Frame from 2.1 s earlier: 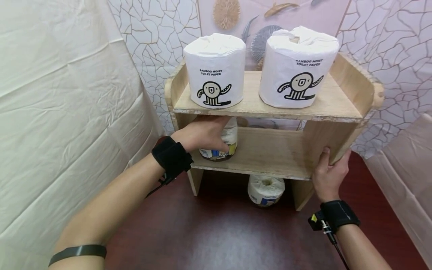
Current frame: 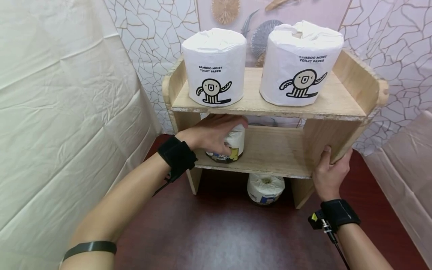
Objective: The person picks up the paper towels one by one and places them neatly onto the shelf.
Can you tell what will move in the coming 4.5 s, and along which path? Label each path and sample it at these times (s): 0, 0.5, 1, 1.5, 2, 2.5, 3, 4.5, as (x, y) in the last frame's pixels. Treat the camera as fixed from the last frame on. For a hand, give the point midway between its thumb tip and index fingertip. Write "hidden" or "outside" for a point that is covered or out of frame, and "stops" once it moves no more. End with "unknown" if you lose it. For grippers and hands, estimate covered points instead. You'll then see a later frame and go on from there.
left hand: (243, 139) (248, 136) (252, 137) (244, 141) (208, 135) (185, 127) (180, 121) (191, 126)
right hand: (337, 140) (338, 140) (337, 140) (336, 141) (339, 140) (337, 141) (337, 142) (337, 160)

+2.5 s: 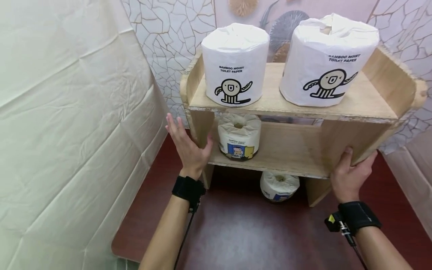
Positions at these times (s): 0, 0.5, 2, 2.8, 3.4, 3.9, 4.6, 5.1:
right hand: (360, 142) (359, 142) (360, 162) (315, 173) (285, 181) (276, 180) (272, 174) (277, 170)

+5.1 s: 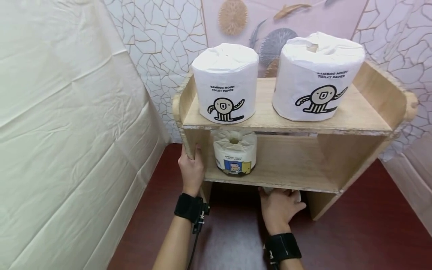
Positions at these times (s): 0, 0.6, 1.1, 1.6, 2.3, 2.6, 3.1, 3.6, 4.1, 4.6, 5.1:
small cream-wrapped toilet paper roll: (281, 195) (280, 196) (280, 195) (280, 195) (282, 200) (282, 203) (279, 210) (285, 211) (295, 207) (304, 199) (309, 184)
right hand: (276, 183) (275, 187) (276, 189) (274, 193) (276, 201) (276, 206) (274, 215) (279, 219) (287, 214) (296, 207) (303, 193)

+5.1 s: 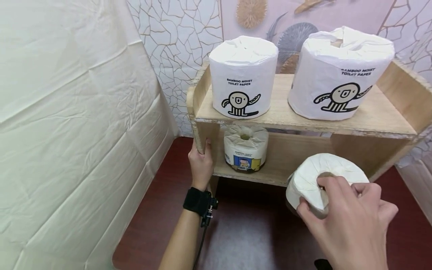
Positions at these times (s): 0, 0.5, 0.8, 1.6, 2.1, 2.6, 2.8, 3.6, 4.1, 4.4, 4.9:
small cream-wrapped toilet paper roll: (324, 185) (319, 174) (315, 166) (303, 154) (300, 155) stops
right hand: (315, 194) (311, 179) (310, 171) (302, 152) (299, 151) (302, 147) (301, 146) (292, 137) stops

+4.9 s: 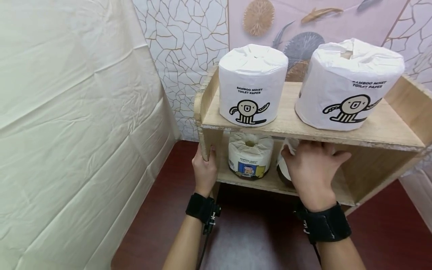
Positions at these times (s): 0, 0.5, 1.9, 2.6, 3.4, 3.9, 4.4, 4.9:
right hand: (298, 142) (303, 142) (304, 155) (308, 157) (308, 159) (311, 156) (302, 151) (298, 146)

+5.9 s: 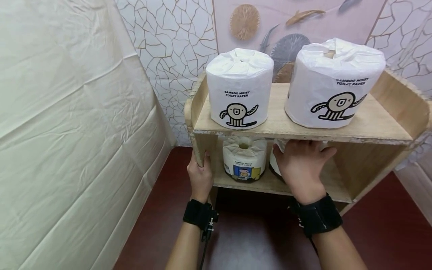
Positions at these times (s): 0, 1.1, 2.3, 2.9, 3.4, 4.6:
right hand: (291, 142) (296, 143) (300, 154) stops

